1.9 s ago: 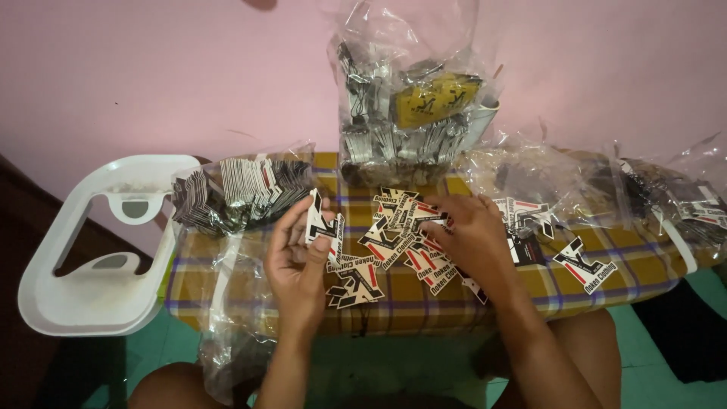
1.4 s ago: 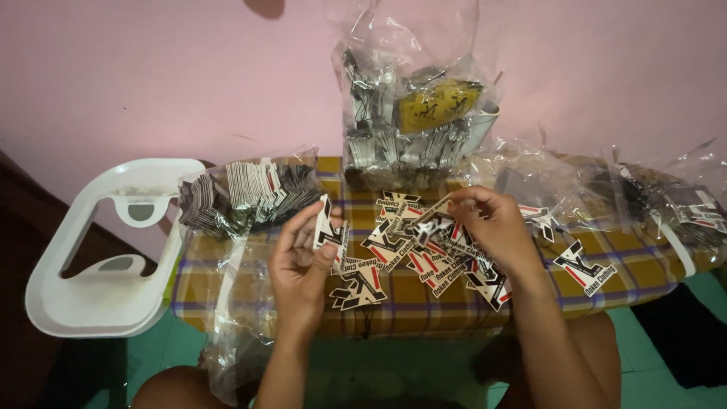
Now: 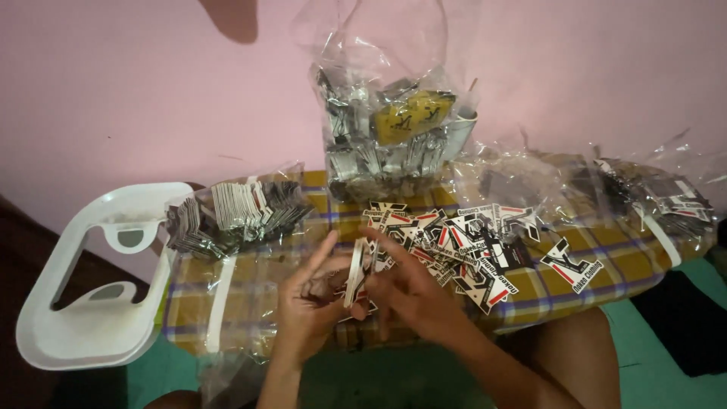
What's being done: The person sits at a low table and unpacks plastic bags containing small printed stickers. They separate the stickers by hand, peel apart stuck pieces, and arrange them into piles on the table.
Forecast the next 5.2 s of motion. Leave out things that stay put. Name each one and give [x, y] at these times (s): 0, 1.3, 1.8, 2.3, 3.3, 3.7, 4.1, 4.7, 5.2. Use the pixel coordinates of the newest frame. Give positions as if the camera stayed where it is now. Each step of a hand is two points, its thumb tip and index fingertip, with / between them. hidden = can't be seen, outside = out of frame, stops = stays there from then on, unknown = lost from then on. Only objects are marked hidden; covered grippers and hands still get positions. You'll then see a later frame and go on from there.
stack of logo stickers: [357, 273] [312, 266] [316, 263] [317, 263] [366, 292] [361, 294] [346, 266] [315, 256] [321, 256]
K logo sticker: [475, 220] [464, 210] [473, 190] [472, 194] [371, 268] hidden hidden hidden hidden
K logo sticker: hidden hidden hidden hidden hidden hidden hidden [410, 226] [414, 199]
left hand: [360, 295]/[332, 236] [292, 278]/[304, 246] [294, 271]/[301, 235] [297, 272]/[307, 236] [374, 298]/[378, 247] [367, 290]/[366, 243] [346, 274]/[340, 234] [311, 258]/[311, 230] [317, 260]/[311, 224]
right hand: [370, 281]/[363, 231] [478, 203]/[476, 191] [500, 189]/[504, 183] [497, 185]/[500, 180] [379, 283]/[370, 276] [357, 319]/[352, 274] [394, 273]/[388, 219] [406, 235]/[411, 213] [428, 209]/[437, 199]

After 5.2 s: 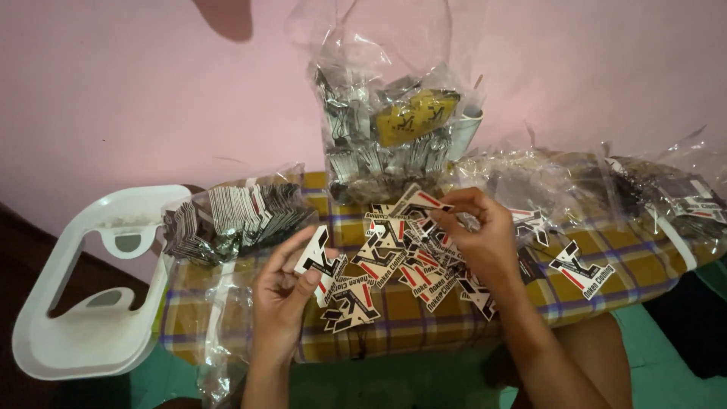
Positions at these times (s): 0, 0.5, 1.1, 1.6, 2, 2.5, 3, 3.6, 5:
stack of logo stickers: [321, 265] [319, 265] [321, 266] [360, 280] [359, 292] [312, 261] [312, 265] [314, 266] [327, 289]
K logo sticker: [418, 203] [443, 196] [465, 203] hidden hidden hidden hidden hidden hidden
K logo sticker: [378, 261] [378, 261] [378, 261] [377, 258] [377, 255] [376, 253] [381, 251] [427, 226] [368, 298]
left hand: [317, 269]/[311, 231] [314, 269]/[311, 235] [317, 271]/[314, 236] [366, 299]/[358, 244] [371, 308]/[367, 253] [303, 270]/[304, 241] [304, 272]/[305, 240] [304, 271]/[308, 239] [363, 299]/[356, 270]
right hand: [433, 214]/[443, 203] [460, 205]/[467, 196] [471, 205]/[472, 197] [396, 282]/[386, 280] [374, 292]/[371, 270] [377, 286]/[382, 253] [378, 269]/[388, 249] [444, 225]/[444, 218] [370, 314]/[376, 291]

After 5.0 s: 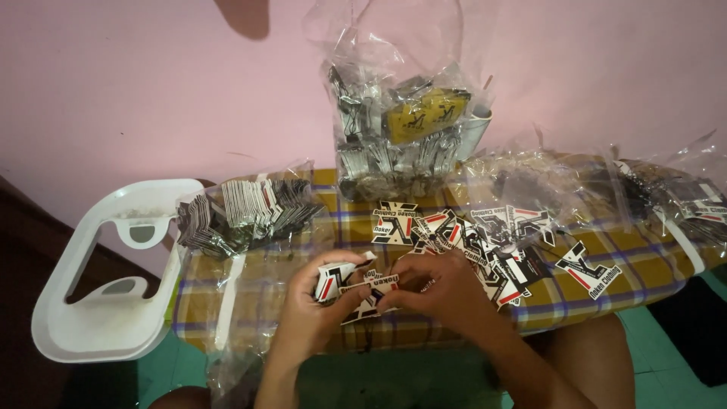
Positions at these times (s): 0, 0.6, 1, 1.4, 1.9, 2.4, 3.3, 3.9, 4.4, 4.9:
stack of logo stickers: [336, 279] [312, 260] [324, 266] [297, 260] [297, 261] [303, 287] [313, 295] [316, 304] [318, 302] [313, 297]
K logo sticker: [376, 290] [356, 259] [368, 271] [361, 323] [355, 291] [356, 293] [363, 292] [359, 291] [364, 279] [360, 279]
left hand: [371, 289]/[364, 262] [336, 264]/[327, 244] [354, 277]/[342, 249] [313, 267]/[313, 240] [321, 261]/[316, 243] [321, 291]/[333, 267] [329, 303]/[344, 282] [329, 311]/[349, 292] [330, 308]/[348, 289] [330, 302]/[343, 283]
right hand: [378, 305]/[384, 283] [405, 310]/[397, 283] [376, 282]/[370, 278] [370, 333]/[362, 298] [355, 290]/[359, 273] [354, 317]/[355, 285] [379, 324]/[377, 289] [380, 319]/[380, 291] [384, 305]/[388, 284] [372, 307]/[379, 284]

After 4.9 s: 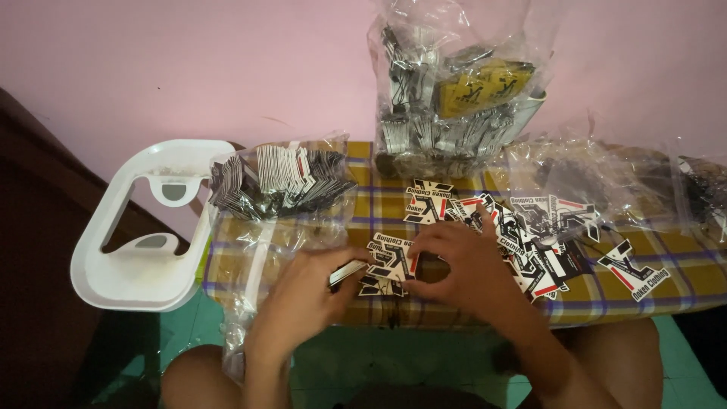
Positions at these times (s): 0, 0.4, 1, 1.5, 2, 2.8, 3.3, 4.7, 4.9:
stack of logo stickers: [346, 272] [354, 283] [354, 290] [333, 232] [362, 238] [364, 233] [394, 236] [357, 217] [357, 223]
K logo sticker: [392, 258] [388, 259] [382, 267] [379, 274] stops
K logo sticker: [428, 201] [428, 201] [428, 201] [428, 201] [428, 201] [435, 205] [436, 203] [423, 204] [420, 214]
left hand: [363, 278]/[377, 260] [359, 296]/[382, 278] [363, 300]/[388, 289] [349, 237]/[349, 208] [357, 236]/[374, 207] [370, 241]/[373, 222] [393, 271]/[372, 200] [368, 236]/[360, 207] [369, 238]/[365, 209]
right hand: [403, 287]/[411, 265] [400, 289]/[405, 264] [389, 304]/[392, 272] [388, 308]/[384, 272] [454, 221]/[449, 201] [478, 204]/[466, 195] [424, 260]/[421, 232] [437, 249]/[412, 221] [425, 246]/[414, 240]

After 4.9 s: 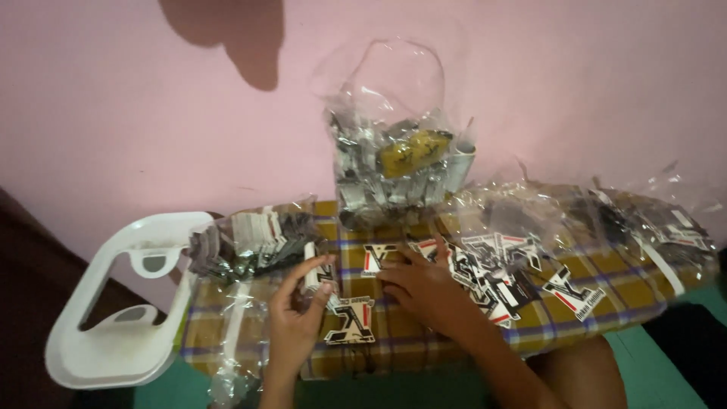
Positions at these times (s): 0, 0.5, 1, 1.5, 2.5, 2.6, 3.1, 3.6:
stack of logo stickers: [320, 272] [312, 270] [301, 275] [305, 276] [309, 271] [311, 271] [290, 267] [322, 301]
K logo sticker: [384, 259] [382, 258] [384, 259] [394, 251] [397, 259] [397, 258] [388, 253] [356, 269]
left hand: [331, 284]/[328, 259] [320, 284]/[320, 256] [320, 293]/[318, 267] [323, 291]/[321, 261] [314, 277]/[317, 251] [315, 278]/[317, 252] [303, 280]/[311, 274] [352, 297]/[355, 283]
right hand: [389, 288]/[379, 283] [372, 244]/[373, 247] [381, 248]/[381, 245] [397, 215]/[393, 215] [392, 263]/[392, 250] [391, 261]/[392, 249] [393, 244]/[402, 250] [357, 274]/[363, 239]

